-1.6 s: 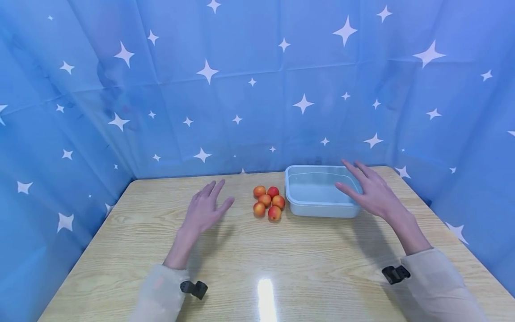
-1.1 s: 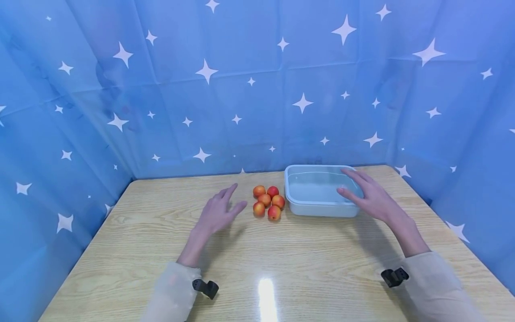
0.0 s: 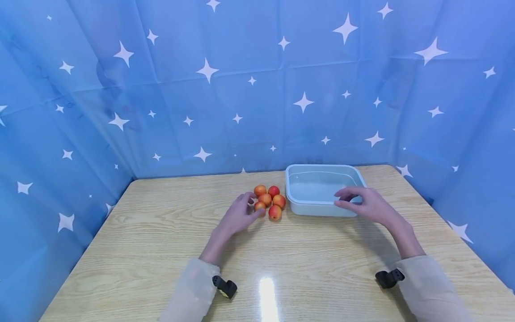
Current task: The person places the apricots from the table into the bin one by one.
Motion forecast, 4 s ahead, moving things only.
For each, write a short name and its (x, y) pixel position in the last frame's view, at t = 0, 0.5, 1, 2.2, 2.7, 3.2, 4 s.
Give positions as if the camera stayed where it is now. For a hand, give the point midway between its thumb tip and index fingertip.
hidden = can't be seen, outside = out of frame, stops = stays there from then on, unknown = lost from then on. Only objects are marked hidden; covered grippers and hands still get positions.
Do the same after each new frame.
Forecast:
orange apricot: (260, 208) (260, 208) (258, 205) (268, 188) (280, 181) (292, 177) (305, 181)
left hand: (267, 204) (268, 208) (267, 205) (278, 187) (288, 180) (301, 177) (313, 181)

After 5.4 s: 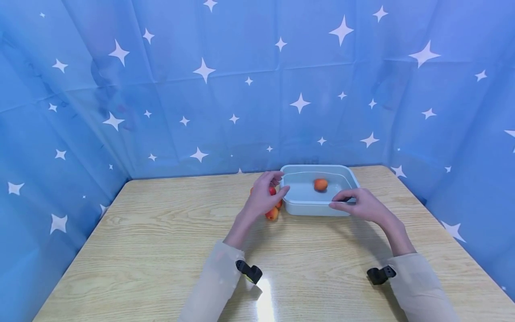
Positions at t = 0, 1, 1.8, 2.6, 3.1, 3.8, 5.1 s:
red-orange apricot: (272, 214) (272, 214) (272, 214) (272, 214) (272, 212) (271, 213) (267, 197)
left hand: (293, 181) (284, 190) (282, 199) (281, 207) (282, 211) (281, 211) (275, 196)

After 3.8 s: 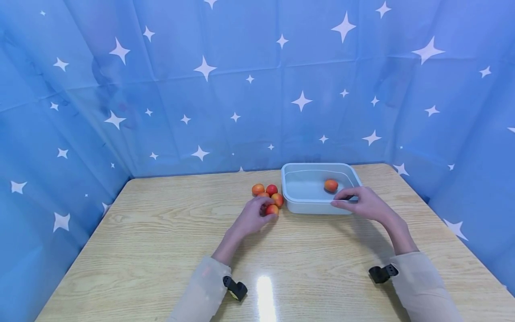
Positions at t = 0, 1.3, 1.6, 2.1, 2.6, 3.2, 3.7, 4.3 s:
red-orange apricot: (272, 211) (268, 196) (270, 191) (275, 186) (283, 183) (295, 180) (302, 180) (306, 186)
left hand: (282, 210) (276, 195) (279, 190) (284, 186) (292, 181) (305, 178) (311, 179) (316, 184)

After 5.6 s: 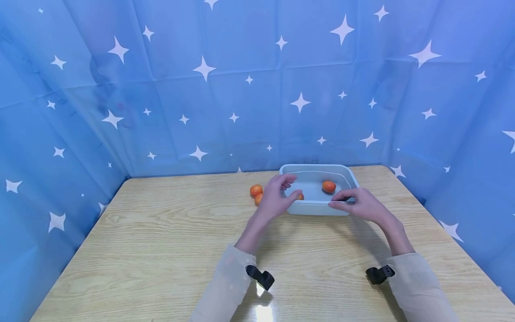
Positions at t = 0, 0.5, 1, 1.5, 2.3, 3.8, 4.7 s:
left hand: (306, 185) (300, 185) (291, 185) (281, 188) (272, 194) (269, 200) (273, 189)

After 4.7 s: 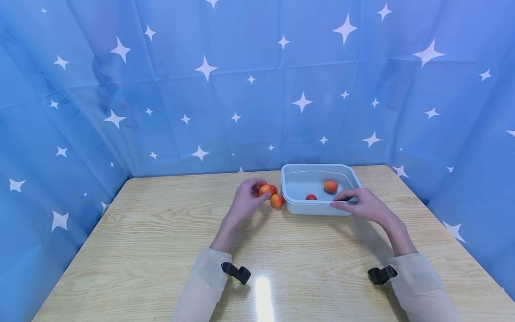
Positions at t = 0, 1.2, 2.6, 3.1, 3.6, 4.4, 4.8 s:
orange apricot: (266, 191) (284, 181) (303, 198) stops
left hand: (275, 189) (293, 180) (309, 180) (300, 182) (293, 184) (284, 192) (286, 198)

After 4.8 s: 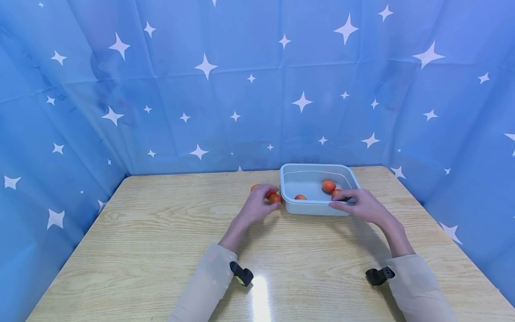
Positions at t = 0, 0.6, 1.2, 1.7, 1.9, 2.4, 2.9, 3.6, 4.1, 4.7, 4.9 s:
red-orange apricot: (275, 199) (273, 203) (272, 203) (271, 200) (270, 197) (271, 192) (274, 187) (282, 182) (289, 180) (301, 180) (305, 181)
left hand: (285, 197) (285, 203) (281, 203) (280, 200) (279, 198) (280, 192) (282, 187) (290, 181) (298, 180) (310, 180) (314, 180)

